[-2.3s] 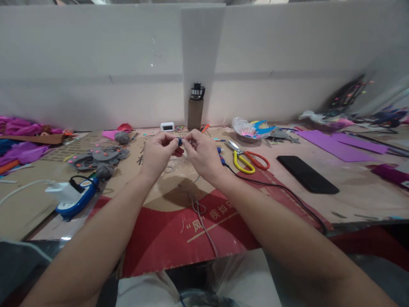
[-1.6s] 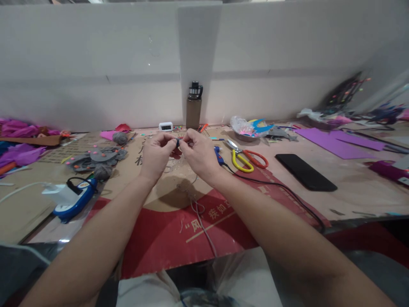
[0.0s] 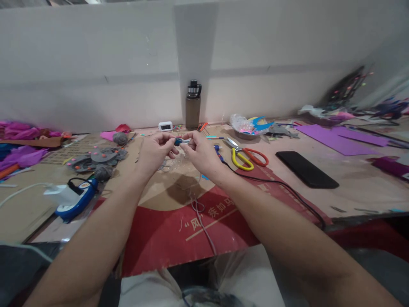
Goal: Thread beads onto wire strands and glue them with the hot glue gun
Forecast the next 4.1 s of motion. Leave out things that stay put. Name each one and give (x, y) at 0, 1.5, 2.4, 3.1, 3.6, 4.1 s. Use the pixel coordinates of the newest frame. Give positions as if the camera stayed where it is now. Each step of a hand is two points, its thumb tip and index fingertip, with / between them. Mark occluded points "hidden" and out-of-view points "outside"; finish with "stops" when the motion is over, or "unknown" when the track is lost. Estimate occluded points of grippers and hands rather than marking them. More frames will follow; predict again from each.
teal bead on gray strand: (177, 142) (140, 126) (156, 132) (157, 134) stops
blue hot glue gun: (218, 151) (218, 151) (207, 147) (182, 135) stops
left hand: (177, 139)/(178, 141) (138, 124)/(138, 127) (153, 132)/(153, 133) (156, 133)/(154, 137) (158, 133)/(158, 136) (158, 133)/(158, 136)
right hand: (183, 143)/(182, 142) (201, 126)/(197, 132) (209, 154)/(211, 153) (182, 149)/(181, 144) (182, 149)/(180, 141) (182, 148)/(181, 138)

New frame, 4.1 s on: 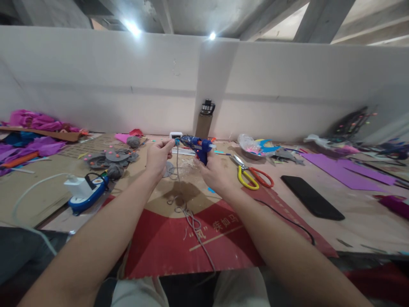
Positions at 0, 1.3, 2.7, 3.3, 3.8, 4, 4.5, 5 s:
teal bead on gray strand: (177, 142) (177, 142) (189, 148) (192, 150) (194, 152) (194, 154) (198, 156) (195, 158)
blue hot glue gun: (199, 146) (199, 146) (234, 169) stops
left hand: (176, 141)/(174, 144) (176, 142)/(174, 145) (187, 146)/(187, 145) (192, 147)/(190, 149) (193, 150)/(192, 152) (195, 150)/(192, 152) (198, 154)/(199, 154) (194, 155)/(196, 158)
right hand: (196, 158)/(195, 149) (196, 159)/(195, 149) (193, 150)/(196, 151) (197, 147)/(199, 155) (199, 148)/(201, 156) (199, 149)/(198, 153) (201, 150)/(201, 155) (198, 152)/(198, 155)

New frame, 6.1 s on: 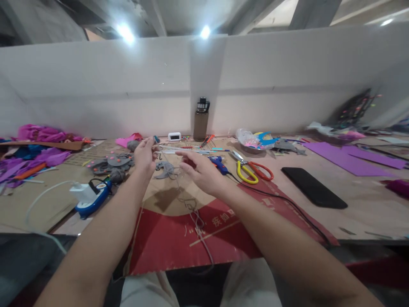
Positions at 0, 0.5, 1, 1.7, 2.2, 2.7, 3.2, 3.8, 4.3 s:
teal bead on gray strand: (157, 140) (162, 141) (165, 142) (170, 145) (172, 146) (171, 146) (169, 145) (171, 147) (177, 150)
blue hot glue gun: (217, 163) (211, 163) (210, 144) (192, 146) (191, 148) (192, 147) (190, 148) (193, 146) hidden
left hand: (156, 138)/(155, 140) (160, 138)/(160, 140) (164, 141)/(164, 142) (169, 144)/(167, 147) (170, 144)/(170, 147) (170, 143)/(170, 147) (168, 142)/(168, 145) (170, 144)/(170, 149) (175, 149)/(177, 150)
right hand: (180, 166)/(174, 156) (214, 167)/(217, 165) (209, 156)/(209, 153) (195, 158)/(192, 150) stops

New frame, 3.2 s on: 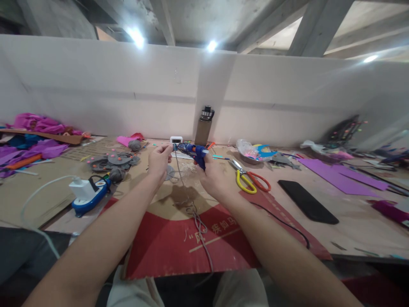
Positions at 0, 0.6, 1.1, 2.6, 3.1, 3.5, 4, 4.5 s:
teal bead on gray strand: (174, 148) (176, 150) (181, 153) (190, 150) (187, 147) (201, 149) (193, 153) (195, 155)
blue hot glue gun: (196, 153) (199, 151) hidden (233, 168) stops
left hand: (174, 145)/(173, 148) (176, 147)/(175, 151) (180, 152)/(181, 154) (186, 150)/(188, 149) (184, 148)/(185, 146) unknown

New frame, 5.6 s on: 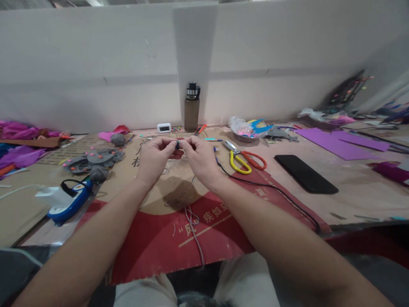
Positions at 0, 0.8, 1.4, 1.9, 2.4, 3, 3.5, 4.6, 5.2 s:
right hand: (182, 141)/(182, 149) (182, 143)/(185, 151) (182, 145)/(184, 152) stops

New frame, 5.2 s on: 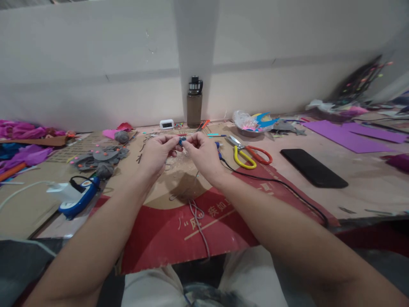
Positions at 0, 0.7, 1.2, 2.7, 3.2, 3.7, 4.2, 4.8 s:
teal bead on gray strand: (181, 142) (186, 142) (174, 137) (157, 130) (155, 131) (158, 134) (160, 139) (161, 139)
blue hot glue gun: (218, 149) (218, 149) (218, 149) (218, 149) (205, 148) (206, 132) (172, 133) (170, 139)
left hand: (181, 138)/(181, 142) (186, 142)/(187, 141) (171, 135)/(172, 135) (153, 130)/(154, 129) (152, 130)/(151, 135) (156, 132)/(154, 137) (158, 136)/(158, 140) (160, 136)/(158, 141)
right hand: (184, 142)/(188, 146) (187, 139)/(191, 142) (180, 148)/(181, 154) (165, 174)/(160, 179) (207, 141)/(212, 145) (208, 144)/(208, 139) (185, 146)/(182, 139) (183, 150)/(180, 140)

